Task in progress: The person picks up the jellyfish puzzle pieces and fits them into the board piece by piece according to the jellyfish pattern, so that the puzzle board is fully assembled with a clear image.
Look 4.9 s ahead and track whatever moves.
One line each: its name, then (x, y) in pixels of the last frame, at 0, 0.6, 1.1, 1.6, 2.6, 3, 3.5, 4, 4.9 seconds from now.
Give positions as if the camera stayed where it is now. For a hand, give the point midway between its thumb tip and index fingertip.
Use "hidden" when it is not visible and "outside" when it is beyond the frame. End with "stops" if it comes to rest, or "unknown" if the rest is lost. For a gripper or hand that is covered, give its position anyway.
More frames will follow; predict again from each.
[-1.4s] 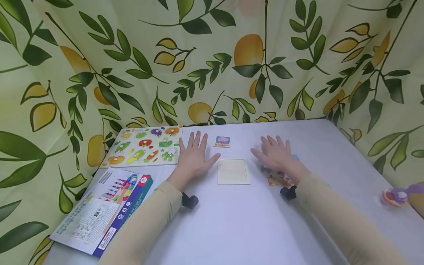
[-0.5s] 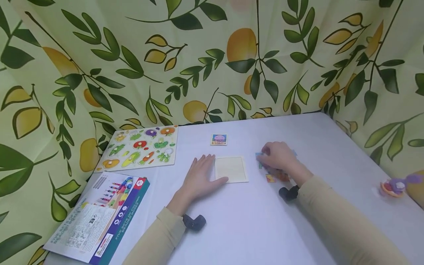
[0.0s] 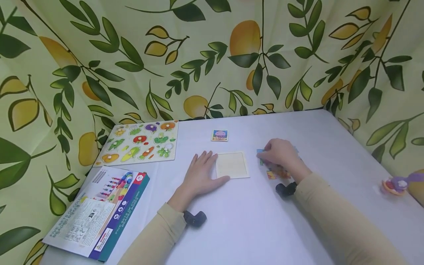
light blue corner jigsaw piece: (261, 152) (258, 151) (258, 151) (251, 151) (241, 155) (237, 156) (233, 156) (231, 156) (229, 155)
right hand: (266, 155) (263, 152) (261, 150) (257, 150) (245, 153) (240, 153) (237, 153) (235, 153) (233, 152)

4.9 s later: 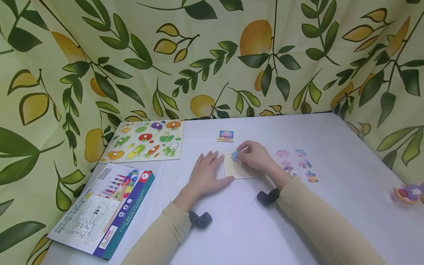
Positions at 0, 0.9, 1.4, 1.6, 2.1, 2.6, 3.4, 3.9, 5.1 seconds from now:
right hand: (240, 154) (236, 154) (236, 154) (236, 155) (234, 155) (235, 155) (236, 154) (243, 150) (266, 148)

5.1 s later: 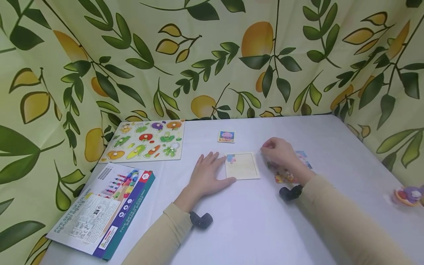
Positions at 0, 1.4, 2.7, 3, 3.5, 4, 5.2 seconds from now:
pink edge jigsaw piece: (283, 154) (283, 154) (283, 154) (282, 155) (282, 154) (280, 152) (275, 150)
right hand: (267, 149) (285, 149) (288, 156) (288, 156) (287, 155) (285, 153) (279, 150)

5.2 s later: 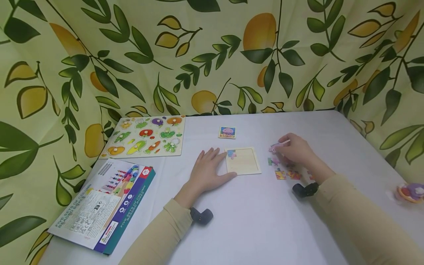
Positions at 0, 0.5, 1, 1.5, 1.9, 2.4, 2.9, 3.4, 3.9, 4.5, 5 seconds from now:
pink edge jigsaw piece: (277, 146) (273, 146) (269, 146) (267, 145) (264, 145) (259, 145) (253, 148) (246, 150) (243, 151) (241, 152) (239, 153)
right hand: (281, 146) (277, 145) (272, 146) (271, 145) (268, 145) (262, 144) (256, 147) (251, 149) (249, 150) (247, 151) (245, 151)

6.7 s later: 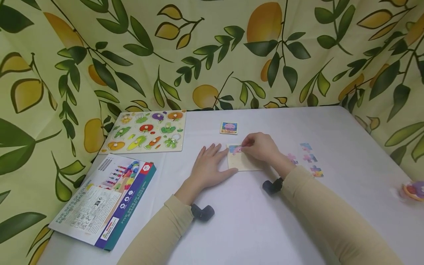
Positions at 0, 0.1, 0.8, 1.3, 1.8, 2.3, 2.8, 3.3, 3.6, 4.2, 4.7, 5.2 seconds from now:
right hand: (245, 149) (245, 148) (256, 144) (264, 143) (272, 142) (282, 143) (290, 143) (299, 142) (304, 142) (311, 146) (312, 146) (314, 148)

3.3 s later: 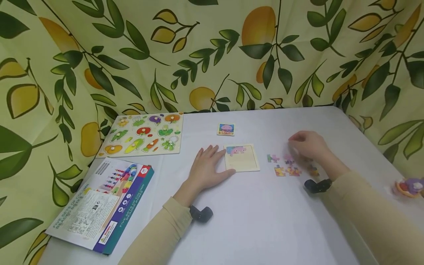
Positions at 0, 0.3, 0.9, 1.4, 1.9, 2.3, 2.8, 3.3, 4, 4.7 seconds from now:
blue and pink corner jigsaw piece: hidden hidden (303, 145) (302, 145) (302, 145) (302, 145) (298, 144) (290, 141) (280, 138) (277, 140)
right hand: (295, 142) (300, 142) (306, 146) (308, 146) (309, 147) (309, 147) (303, 145) (294, 144) (285, 139) (281, 140)

